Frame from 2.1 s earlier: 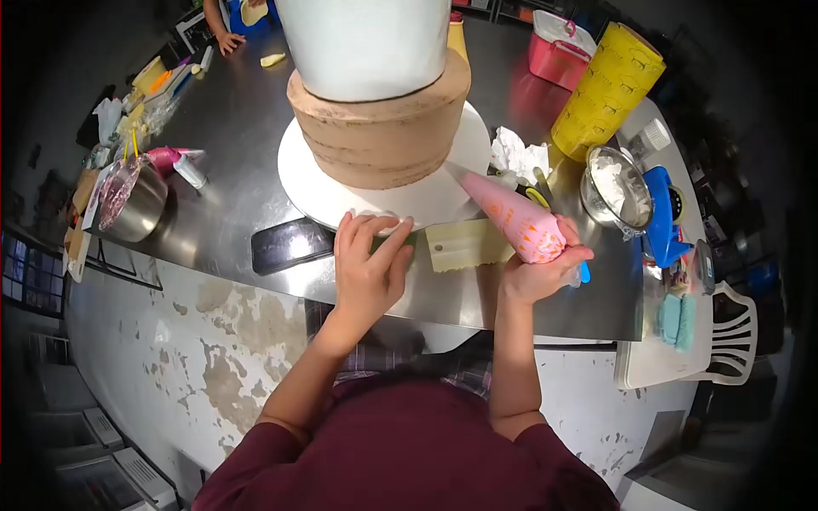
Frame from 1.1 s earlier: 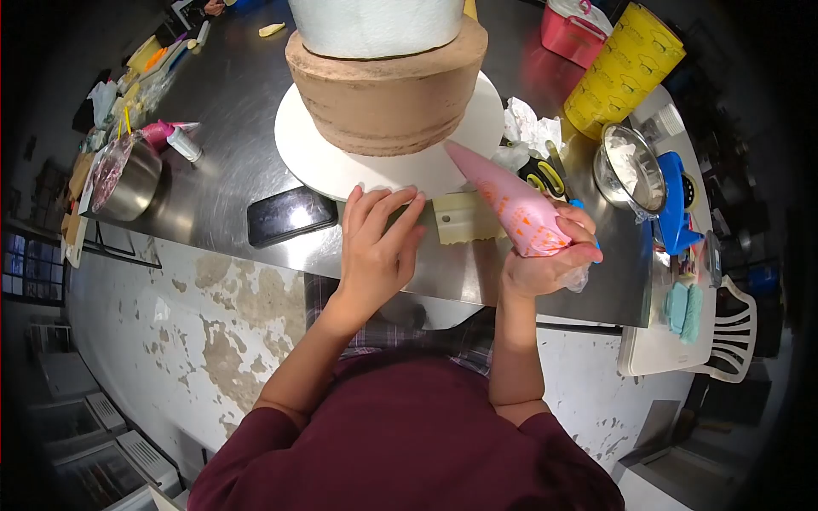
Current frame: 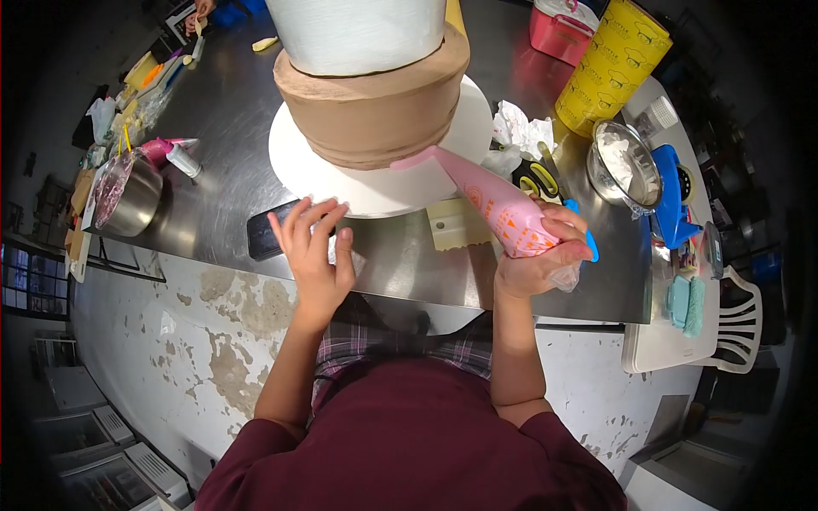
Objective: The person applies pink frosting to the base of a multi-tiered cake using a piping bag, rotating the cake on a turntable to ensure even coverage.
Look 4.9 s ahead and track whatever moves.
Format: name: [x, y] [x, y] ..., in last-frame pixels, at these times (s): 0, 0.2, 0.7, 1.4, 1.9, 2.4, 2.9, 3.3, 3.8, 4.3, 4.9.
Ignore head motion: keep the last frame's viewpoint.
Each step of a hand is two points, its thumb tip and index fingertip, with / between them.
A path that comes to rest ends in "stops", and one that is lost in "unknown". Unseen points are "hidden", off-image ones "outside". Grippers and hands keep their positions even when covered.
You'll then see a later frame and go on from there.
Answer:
light pink piping bag with orange print: [505, 210] [504, 209] [503, 209] [499, 205] [496, 201] [495, 198] [496, 195] [499, 196] [502, 198] [512, 199] [497, 204]
left hand: [343, 229]/[343, 209] [318, 224]/[311, 200] [359, 240]/[352, 213] [296, 221]/[272, 194] [357, 236]/[358, 214] [304, 215]/[284, 188] [339, 231]/[329, 205] [332, 218]/[318, 188] [328, 223]/[309, 194] [330, 216]/[313, 188] [353, 236]/[352, 211]
right hand: [591, 258]/[545, 224] [591, 258]/[544, 224] [591, 258]/[542, 225] [590, 253]/[539, 225] [586, 246]/[536, 222] [585, 242]/[534, 220] [588, 238]/[535, 216] [590, 238]/[541, 217] [593, 241]/[543, 222] [599, 250]/[552, 229] [590, 250]/[539, 229]

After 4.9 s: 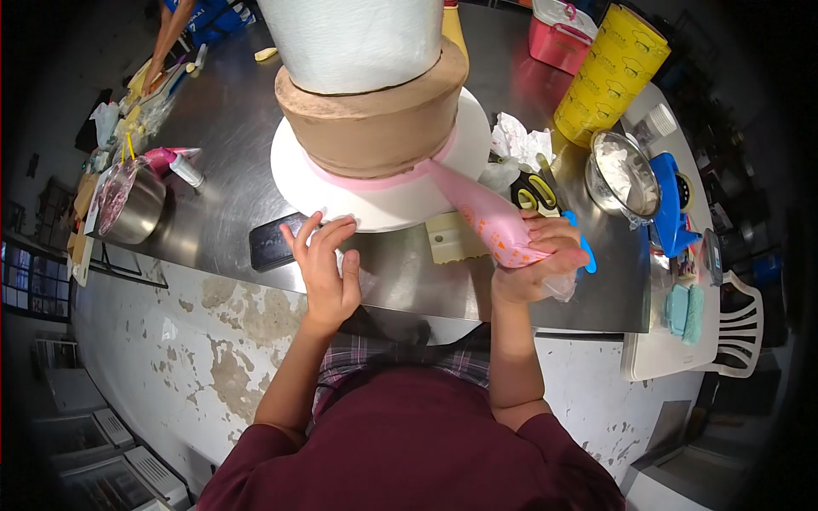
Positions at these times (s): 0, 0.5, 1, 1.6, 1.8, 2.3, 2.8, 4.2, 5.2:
two-tier cake on white turntable board: [371, 115] [368, 115] [365, 115] [360, 117] [358, 117] [358, 114] [359, 112] [371, 112] [369, 91]
light pink piping bag with orange print: [492, 220] [498, 216] [496, 214] [491, 209] [489, 208] [487, 205] [485, 199] [495, 205] [456, 309]
left hand: [352, 250]/[351, 226] [298, 230]/[285, 203] [339, 251]/[333, 227] [290, 232]/[272, 208] [319, 246]/[306, 223] [311, 234]/[299, 210] [305, 240]/[288, 217] [327, 236]/[315, 211] [486, 351]/[447, 262]
right hand: [583, 265]/[534, 244] [590, 261]/[543, 248] [589, 257]/[540, 246] [588, 250]/[539, 238] [586, 246]/[538, 236] [588, 236]/[539, 231] [584, 223]/[539, 229] [588, 227]/[546, 229] [549, 320]/[533, 311]

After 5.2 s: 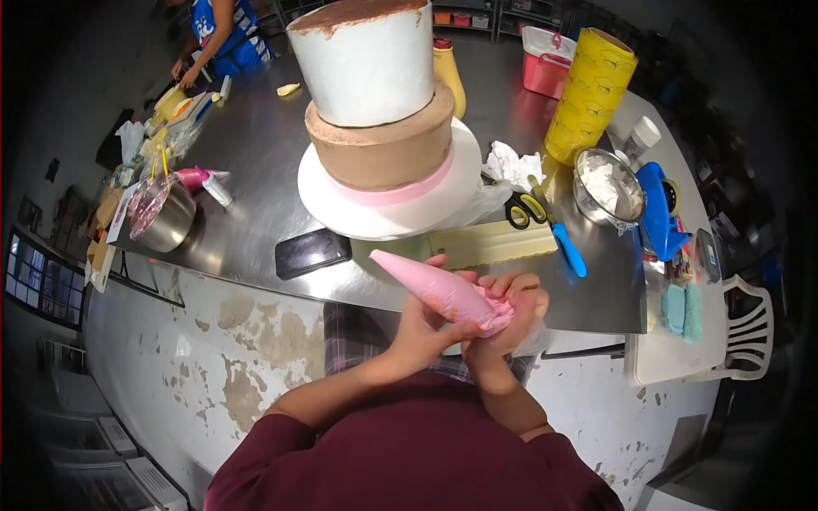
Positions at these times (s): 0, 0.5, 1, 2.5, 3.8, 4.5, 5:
light pink piping bag with orange print: [450, 294] [475, 286] [542, 268] [509, 238] stops
dark pink piping bag: [192, 179] [192, 179] [192, 179] [192, 179] [202, 159] [260, 194] [273, 197]
left hand: [476, 329]/[443, 258] [499, 324]/[476, 264] [518, 326]/[524, 286] [197, 214]/[201, 208] [215, 135]/[214, 137] [227, 238]/[230, 228] [280, 216]/[266, 183]
right hand: [526, 295]/[514, 292] [549, 283]/[522, 285] [590, 271]/[570, 260] [379, 308]/[376, 305] [373, 294]/[368, 286] [373, 300]/[371, 292] [370, 309]/[370, 301]

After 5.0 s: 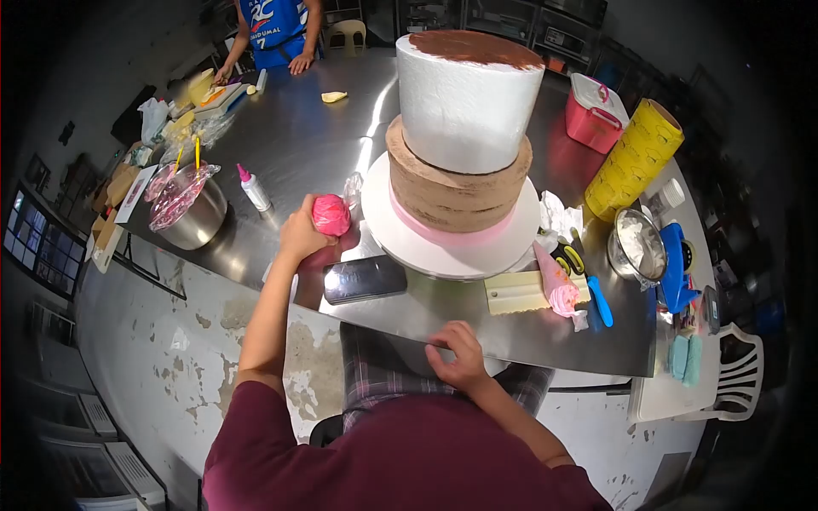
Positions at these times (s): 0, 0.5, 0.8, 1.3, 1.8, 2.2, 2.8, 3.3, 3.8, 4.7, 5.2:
dark pink piping bag: [330, 216] [369, 344] [464, 384] [527, 368] [531, 347] [591, 307] [589, 302] [588, 298] [587, 296] [590, 297] [583, 306]
left hand: [334, 236]/[321, 199] [381, 368]/[358, 305] [461, 405]/[442, 337] [510, 400]/[518, 335] [534, 350]/[557, 321] [521, 333]/[539, 318] [478, 311]/[484, 289] [466, 307]/[469, 291] [454, 298]/[454, 287] [445, 290]/[442, 284] [458, 294]/[478, 277]
right hand: [432, 347]/[435, 339] [375, 340]/[373, 297] [490, 350]/[460, 353] [560, 332]/[527, 316] [583, 325]/[554, 307] [649, 331]/[629, 300] [647, 333]/[628, 304] [650, 333]/[628, 302] [650, 337]/[623, 306] [651, 342]/[627, 312] [642, 357]/[618, 323]

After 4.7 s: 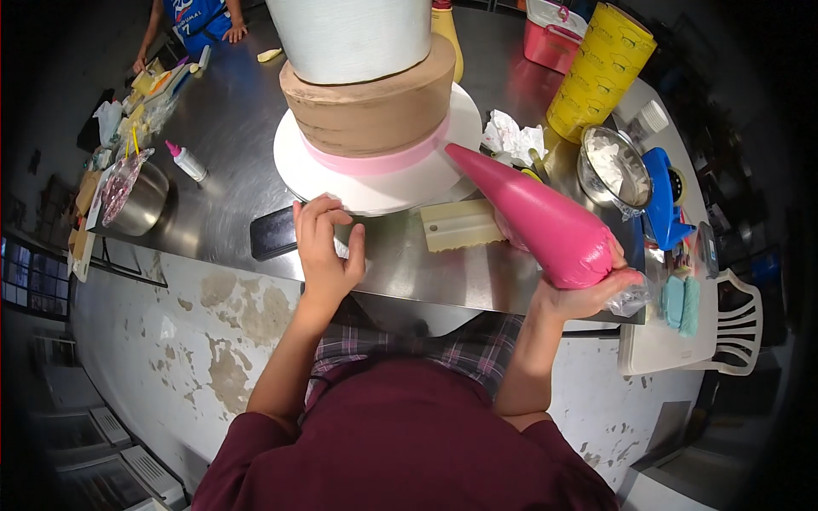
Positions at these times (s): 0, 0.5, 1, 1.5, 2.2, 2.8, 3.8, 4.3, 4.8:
dark pink piping bag: [542, 221] [528, 230] [516, 235] [513, 237] stops
left hand: [356, 227]/[347, 220] [374, 230]/[389, 206] [368, 228]/[382, 207] [403, 231]/[412, 211] [395, 230]/[401, 217] [366, 231]/[365, 228] [330, 228]/[314, 223] [335, 229]/[326, 222] [321, 223]/[304, 216]
right hand: [636, 283]/[599, 242] [624, 303]/[585, 256] [612, 317]/[571, 268] [608, 322]/[567, 271] [606, 322]/[564, 273] [609, 321]/[561, 273] [609, 316]/[560, 273] stops

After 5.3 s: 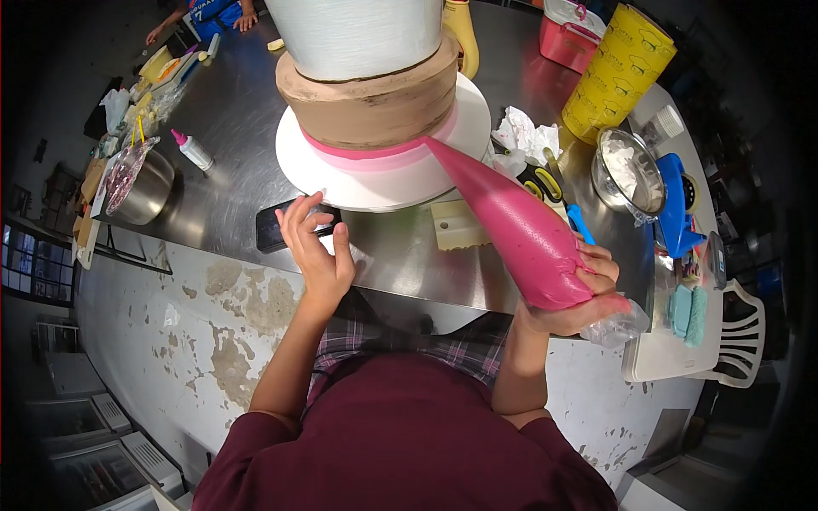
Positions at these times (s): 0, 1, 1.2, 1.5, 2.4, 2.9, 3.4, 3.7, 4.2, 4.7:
dark pink piping bag: [523, 233] [521, 225] [522, 225] [523, 226] [529, 231] [531, 232] [536, 232] [551, 230] [533, 250] [516, 247]
right hand: [623, 319]/[569, 280] [626, 309]/[572, 272] [624, 316]/[574, 271] [624, 316]/[578, 267] [629, 318]/[575, 282] [629, 317]/[577, 283] [631, 320]/[582, 281] [639, 323]/[600, 285] [643, 328]/[602, 312] [632, 330]/[585, 301]

